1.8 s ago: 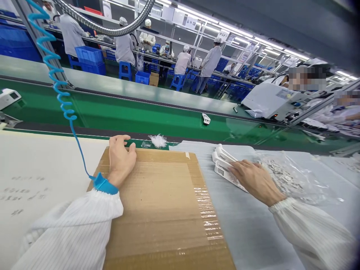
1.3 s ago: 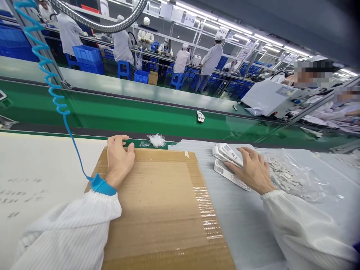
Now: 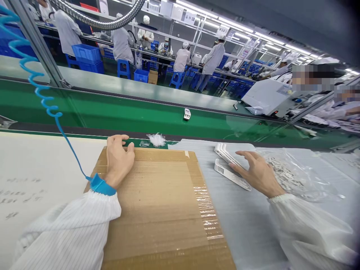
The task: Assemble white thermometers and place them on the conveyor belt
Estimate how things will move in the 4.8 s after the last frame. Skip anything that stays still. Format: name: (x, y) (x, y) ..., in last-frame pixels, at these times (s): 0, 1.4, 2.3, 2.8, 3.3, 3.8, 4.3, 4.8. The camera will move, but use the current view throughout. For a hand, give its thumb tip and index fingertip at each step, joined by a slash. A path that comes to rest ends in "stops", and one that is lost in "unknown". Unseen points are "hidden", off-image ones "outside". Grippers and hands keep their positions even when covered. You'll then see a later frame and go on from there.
white thermometer body: (187, 114) (187, 114) (155, 109) (143, 109) (136, 110) (144, 152) (128, 140) (121, 135)
white thermometer front cover: (232, 175) (226, 157) hidden hidden hidden (227, 161) stops
left hand: (131, 144)/(129, 138) (130, 144)/(129, 139) (130, 146)/(130, 139) (131, 146)/(130, 139) (130, 141)/(129, 134) (157, 151)/(161, 149) (139, 141)/(141, 142) (128, 136)/(131, 138)
right hand: (231, 161)/(235, 153) (229, 157)/(229, 156) (159, 114)/(163, 111) (154, 113)/(155, 109) (150, 105)/(148, 104) (168, 142)/(167, 140) (161, 140)/(159, 147) (184, 140)/(183, 141)

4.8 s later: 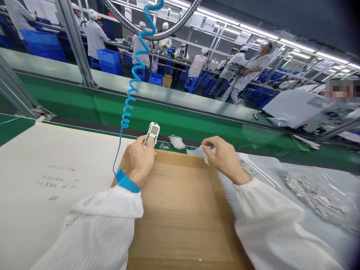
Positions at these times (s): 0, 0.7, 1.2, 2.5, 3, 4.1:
white thermometer body: (151, 136) (163, 138) (172, 141) (218, 156) (202, 146) (138, 111)
white thermometer front cover: (259, 172) (228, 148) (185, 147) (211, 161) (194, 150) (139, 111)
left hand: (152, 137)/(154, 140) (171, 145)/(167, 138) (176, 147)/(171, 150) (189, 164)/(188, 161) (191, 156)/(188, 146) (141, 109)/(136, 114)
right hand: (206, 147)/(204, 147) (220, 151)/(219, 151) (185, 145)/(180, 139) (201, 145)/(201, 149) (190, 142)/(178, 146) (195, 141)/(189, 144)

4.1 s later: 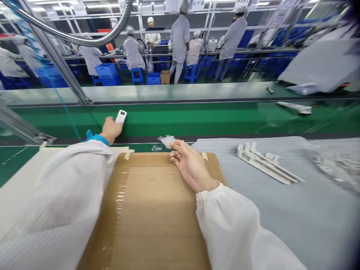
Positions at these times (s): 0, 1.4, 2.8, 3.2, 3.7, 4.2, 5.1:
white thermometer body: (120, 119) outside stops
white thermometer front cover: (120, 119) outside stops
white thermometer front cover: (263, 167) (256, 161) (264, 165) stops
white thermometer front cover: (270, 164) (270, 164) (276, 156) stops
white thermometer front cover: (277, 163) hidden (282, 152) (281, 146) (290, 150) (286, 150) (289, 149)
left hand: (127, 116)/(125, 122) (138, 150)/(136, 145) (137, 151)/(133, 150) (138, 150)/(137, 148) stops
right hand: (181, 138)/(178, 142) (266, 166)/(267, 167) (281, 159)/(278, 158) (274, 161)/(274, 164) (292, 149)/(282, 150) (290, 156)/(280, 152) (290, 154)/(278, 154)

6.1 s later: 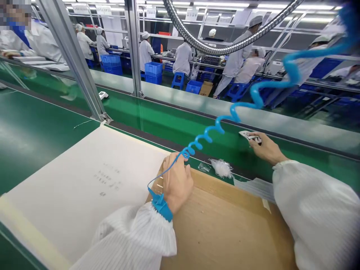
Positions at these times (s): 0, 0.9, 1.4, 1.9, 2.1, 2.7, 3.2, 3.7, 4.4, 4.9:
white thermometer body: (250, 137) hidden (215, 182) hidden hidden (265, 206) (355, 237) hidden hidden hidden
white thermometer front cover: outside outside outside outside outside (242, 191) (252, 196) (272, 216) (295, 230) (314, 228)
left hand: (185, 166)/(188, 162) (219, 201)/(222, 202) (195, 159)/(196, 163) (221, 186)/(215, 172) (225, 185)/(219, 177) (217, 174)/(211, 177) (227, 190)/(225, 178) (237, 211)/(222, 188) (245, 202)/(243, 185) (225, 189)/(221, 190)
right hand: (247, 137)/(246, 135) (237, 193)/(234, 202) (228, 166)/(226, 167) unknown

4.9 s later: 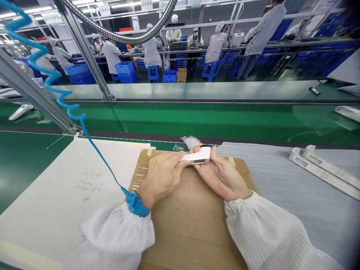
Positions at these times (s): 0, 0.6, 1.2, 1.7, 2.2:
white thermometer body: (194, 156) (141, 114) (150, 116) stops
white thermometer front cover: (194, 157) (141, 114) (150, 116) stops
white thermometer front cover: (323, 173) (323, 173) (323, 173) (331, 170) (338, 168)
left hand: (187, 159)/(189, 161) (141, 120)/(139, 115) (187, 146)/(187, 145) (170, 149)/(171, 148) (169, 150)/(170, 148)
right hand: (209, 141)/(201, 147) (206, 140)/(200, 136) (208, 141)/(210, 141) (270, 148)/(271, 149) (331, 166)/(333, 172)

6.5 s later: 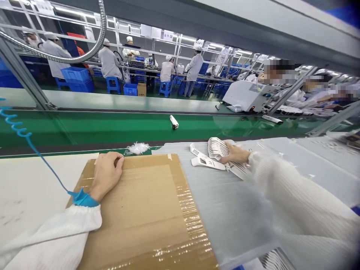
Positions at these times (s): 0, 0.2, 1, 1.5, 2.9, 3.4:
white thermometer body: (174, 121) (174, 121) (174, 121) (174, 121) (174, 121) (137, 117)
left hand: (123, 158)/(124, 161) (123, 158)/(125, 161) (124, 158)/(125, 162) (123, 158)/(125, 162) (121, 152)/(123, 154) (142, 123)/(133, 121)
right hand: (220, 158)/(224, 145) (221, 157)/(225, 141) (219, 169)/(215, 162) (216, 155)/(213, 157) unknown

